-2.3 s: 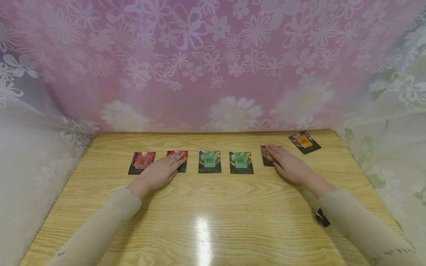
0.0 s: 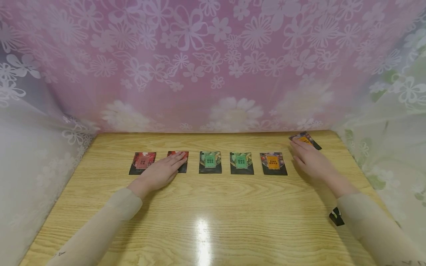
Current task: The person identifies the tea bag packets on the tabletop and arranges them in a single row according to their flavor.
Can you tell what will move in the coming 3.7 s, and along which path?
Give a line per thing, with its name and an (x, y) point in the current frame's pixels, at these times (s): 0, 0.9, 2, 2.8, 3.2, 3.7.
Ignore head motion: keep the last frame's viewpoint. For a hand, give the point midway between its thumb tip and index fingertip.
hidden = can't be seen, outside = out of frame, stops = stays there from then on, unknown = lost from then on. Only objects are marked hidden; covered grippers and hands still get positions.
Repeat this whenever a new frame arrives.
orange and black tea packet: (306, 142) (304, 142) (303, 159) (304, 160) stops
right hand: (294, 150) (306, 145) (305, 163) (306, 162) (305, 163) (305, 165)

